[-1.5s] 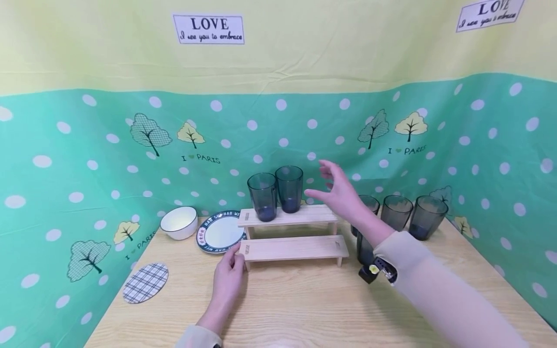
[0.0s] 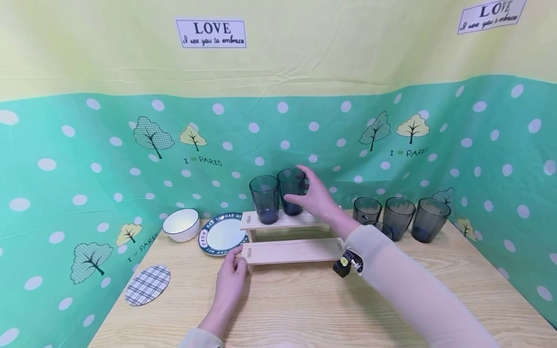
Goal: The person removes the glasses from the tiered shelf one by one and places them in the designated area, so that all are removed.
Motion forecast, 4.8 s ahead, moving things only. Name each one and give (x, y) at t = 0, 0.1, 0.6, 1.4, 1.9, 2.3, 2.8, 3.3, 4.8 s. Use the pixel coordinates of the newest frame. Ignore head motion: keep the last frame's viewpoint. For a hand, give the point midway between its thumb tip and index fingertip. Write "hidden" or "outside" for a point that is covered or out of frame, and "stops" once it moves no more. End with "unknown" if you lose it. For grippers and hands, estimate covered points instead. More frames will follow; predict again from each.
dark translucent drinking glass: (292, 191) (292, 191) (299, 188) (334, 188) (373, 192) (386, 194) (395, 196) (408, 199) (420, 231)
right hand: (288, 180) (289, 180) (298, 176) (335, 175) (375, 178) (390, 181) (400, 183) (413, 187) (424, 220)

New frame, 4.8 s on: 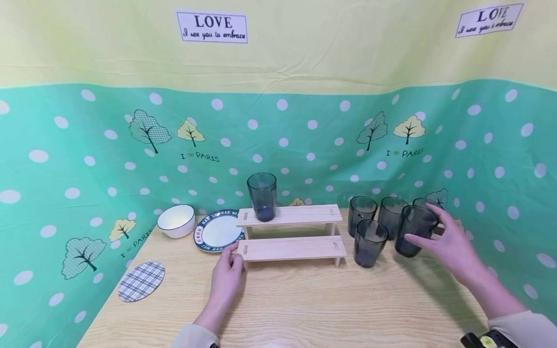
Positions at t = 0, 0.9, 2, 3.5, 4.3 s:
dark translucent drinking glass: (415, 230) (408, 241) stops
right hand: (419, 219) (408, 232) (409, 236) (333, 186) (277, 182)

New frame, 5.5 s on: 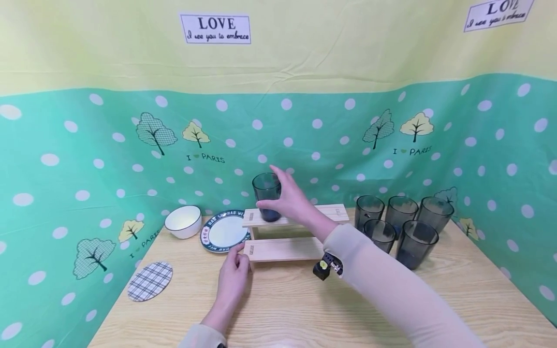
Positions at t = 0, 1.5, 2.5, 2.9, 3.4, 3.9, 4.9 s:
dark translucent drinking glass: hidden (272, 197) (332, 201) (365, 206) (404, 207) (438, 206) (469, 228)

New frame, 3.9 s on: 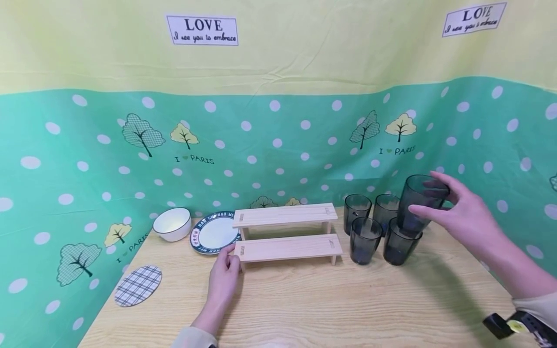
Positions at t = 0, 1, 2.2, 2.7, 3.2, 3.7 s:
dark translucent drinking glass: (420, 203) (450, 223) (439, 237) stops
right hand: (421, 187) (458, 207) (444, 222) stops

